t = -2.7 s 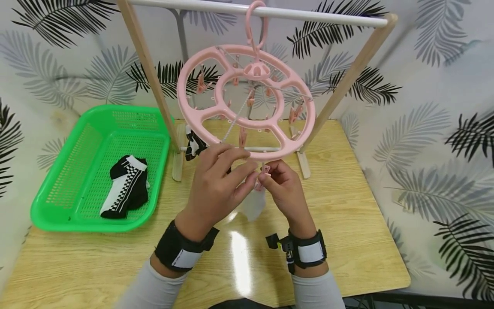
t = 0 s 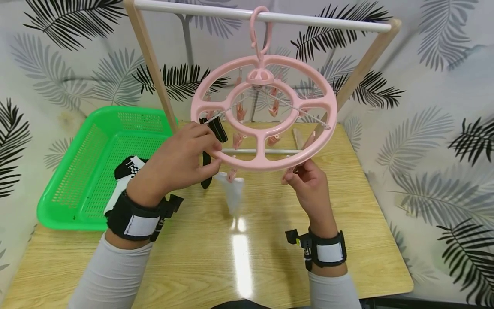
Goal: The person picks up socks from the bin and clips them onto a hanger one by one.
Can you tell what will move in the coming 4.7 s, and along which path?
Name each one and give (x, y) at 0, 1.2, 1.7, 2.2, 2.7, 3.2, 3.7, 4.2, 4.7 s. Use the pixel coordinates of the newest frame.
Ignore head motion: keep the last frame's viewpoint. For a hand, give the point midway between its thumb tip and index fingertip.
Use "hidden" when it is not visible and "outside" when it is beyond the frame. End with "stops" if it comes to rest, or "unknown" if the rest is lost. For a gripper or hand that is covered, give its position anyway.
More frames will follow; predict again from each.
black and white checkered sock: (123, 182) (123, 182) (123, 182) (138, 185) (139, 182) (141, 180) (139, 180) (161, 176) (235, 207)
left hand: (222, 157) (194, 144) (149, 150) (145, 168) (148, 160) (150, 155) (144, 158) (164, 166) (226, 190)
right hand: (284, 168) (279, 175) (278, 176) (279, 176) (280, 175) (279, 174) stops

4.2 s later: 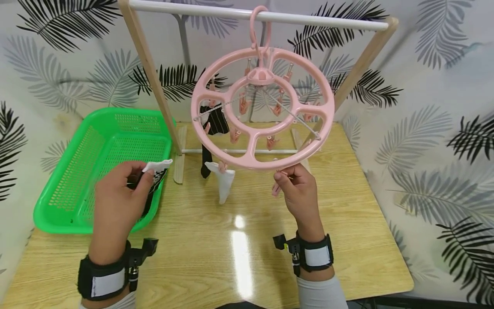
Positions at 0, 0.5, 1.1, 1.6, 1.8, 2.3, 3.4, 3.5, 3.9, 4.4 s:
black and white checkered sock: (154, 179) (232, 209) (257, 207) (262, 207) (261, 207) (259, 206) (254, 205) (252, 202) (228, 200) (228, 200)
left hand: (160, 168) (224, 191) (252, 192) (256, 189) (254, 189) (245, 181) (253, 164) (252, 165) (243, 163) (234, 160)
right hand: (276, 173) (274, 174) (270, 175) (267, 177) (266, 178) (264, 177) (257, 178) (256, 177) (266, 182) (290, 158)

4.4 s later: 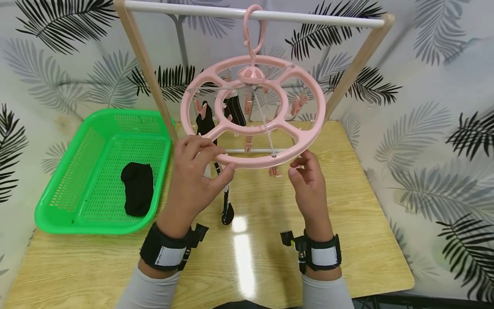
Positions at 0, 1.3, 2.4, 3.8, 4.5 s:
plain black sock: (138, 189) (138, 189) (138, 189) (138, 186) (134, 178)
left hand: (232, 159) (225, 161) (160, 147) (145, 160) (138, 151)
right hand: (288, 157) (265, 174) stops

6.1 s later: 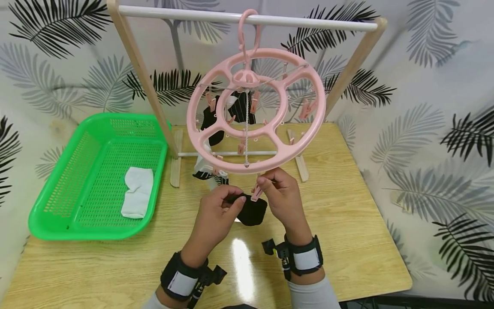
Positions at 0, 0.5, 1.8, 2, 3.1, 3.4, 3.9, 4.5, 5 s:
pink round clip hanger: (254, 108) (253, 107) (252, 106) (253, 106) (246, 107) (245, 107) (244, 108) stops
plain black sock: (251, 209) (253, 206) (251, 207) (250, 207) (223, 186) stops
left hand: (246, 193) (247, 191) (244, 168) (243, 168) (232, 164) (227, 161) (220, 159) (214, 161) (212, 160)
right hand: (259, 180) (258, 182) (255, 182) (254, 181) (260, 179) (278, 172) (279, 157) (266, 157) (267, 163)

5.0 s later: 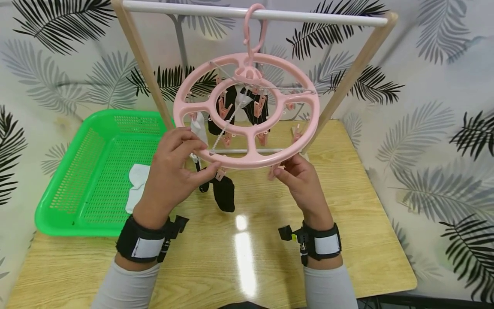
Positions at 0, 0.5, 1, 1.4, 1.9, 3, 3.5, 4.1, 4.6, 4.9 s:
pink round clip hanger: (246, 107) (243, 107) (257, 102) (258, 102) (255, 104) stops
white sock: (137, 186) (137, 186) (137, 186) (137, 186) (137, 186) (147, 172) (158, 168) (235, 205) (257, 202) (260, 202)
left hand: (217, 158) (214, 158) (167, 145) (149, 152) (147, 166) (154, 150) (162, 157) (226, 185) (251, 185) (256, 188)
right hand: (272, 162) (272, 168) (274, 169) (273, 170) (275, 171) (273, 171) (273, 170) (273, 171) (268, 172) (266, 173)

